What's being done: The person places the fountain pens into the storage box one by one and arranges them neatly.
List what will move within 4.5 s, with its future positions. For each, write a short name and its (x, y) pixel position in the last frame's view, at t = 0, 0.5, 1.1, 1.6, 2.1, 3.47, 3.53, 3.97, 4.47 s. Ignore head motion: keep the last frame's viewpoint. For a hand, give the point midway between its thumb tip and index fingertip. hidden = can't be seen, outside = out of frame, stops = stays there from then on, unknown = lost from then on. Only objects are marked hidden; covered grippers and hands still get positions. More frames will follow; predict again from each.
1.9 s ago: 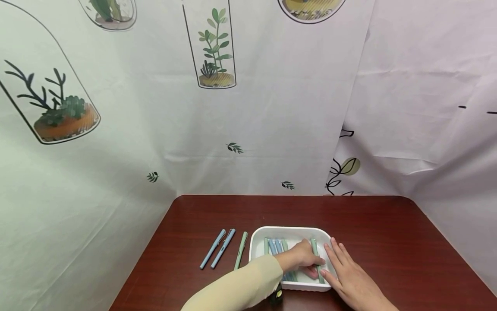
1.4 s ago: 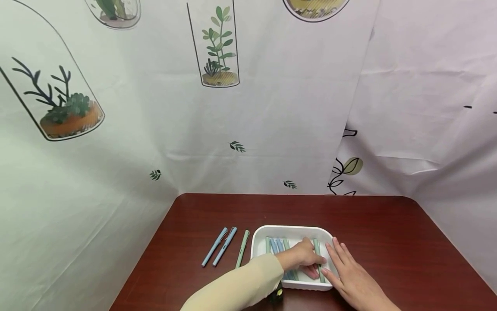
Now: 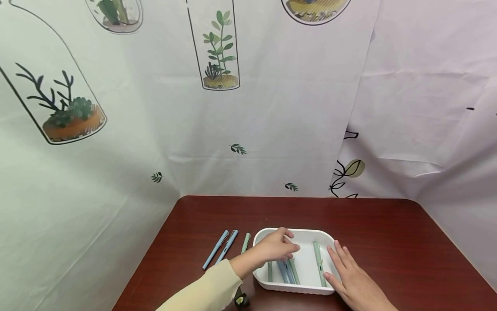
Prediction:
left hand: (295, 247) (274, 240) (249, 234) (231, 230) (222, 230) (210, 241) (211, 242) (212, 244) (212, 247)

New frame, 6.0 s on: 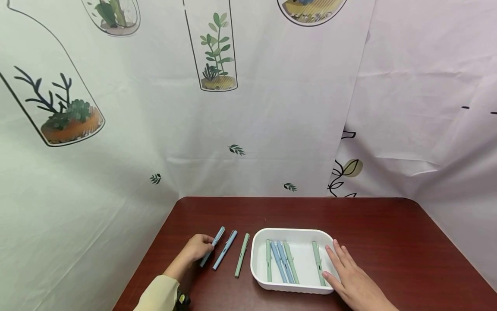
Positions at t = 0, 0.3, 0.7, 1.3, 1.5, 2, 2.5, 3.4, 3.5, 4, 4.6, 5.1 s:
light blue fountain pen: (213, 246) (214, 244) (218, 241) (226, 240) (229, 240) (236, 238) (245, 237) (268, 242) (270, 244) (282, 248) (293, 254) (299, 256)
left hand: (208, 248) (209, 245) (214, 243) (223, 239) (226, 239) (233, 237) (244, 236) (267, 242) (270, 243) (282, 248) (293, 254) (300, 257)

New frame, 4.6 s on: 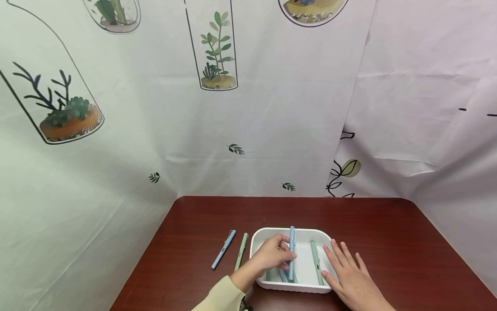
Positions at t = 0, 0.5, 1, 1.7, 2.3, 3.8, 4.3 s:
light blue fountain pen: (292, 253) (299, 256) (303, 260) (308, 262) stops
left hand: (292, 254) (300, 257) (305, 263) (308, 268) (306, 260) (250, 226) (233, 229)

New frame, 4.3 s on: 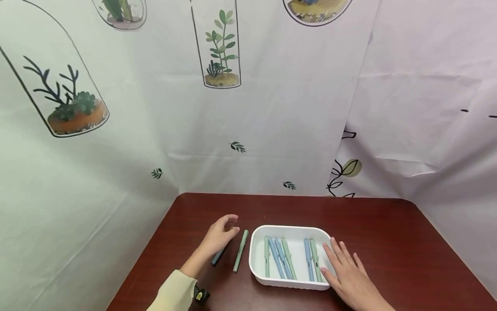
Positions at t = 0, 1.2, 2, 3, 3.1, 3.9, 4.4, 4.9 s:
light blue fountain pen: (221, 251) (221, 251) (226, 245) (224, 243) (224, 242) (230, 237) (236, 236) (241, 236)
left hand: (234, 226) (223, 234) (222, 243) (219, 247) (219, 246) (225, 238) (232, 237) (239, 236)

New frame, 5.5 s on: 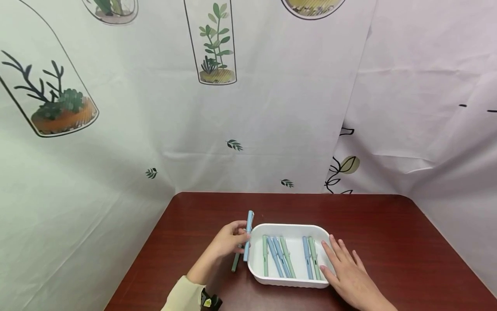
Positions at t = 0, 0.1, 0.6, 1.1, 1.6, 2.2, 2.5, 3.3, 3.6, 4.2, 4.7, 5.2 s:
light blue fountain pen: (248, 236) (251, 236) (259, 238) (267, 239) (278, 243) (285, 249) (289, 250) (298, 254) (299, 255) (300, 258) stops
left hand: (246, 232) (248, 232) (258, 232) (266, 234) (278, 240) (285, 246) (290, 247) (298, 253) (299, 255) (300, 258) stops

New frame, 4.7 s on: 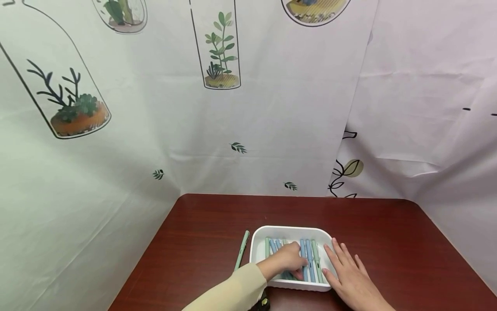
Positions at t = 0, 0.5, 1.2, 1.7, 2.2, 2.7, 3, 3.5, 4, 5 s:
left hand: (303, 265) (302, 262) (290, 243) (272, 235) (255, 233) (247, 232) (242, 236) (239, 240) (238, 245) (238, 252)

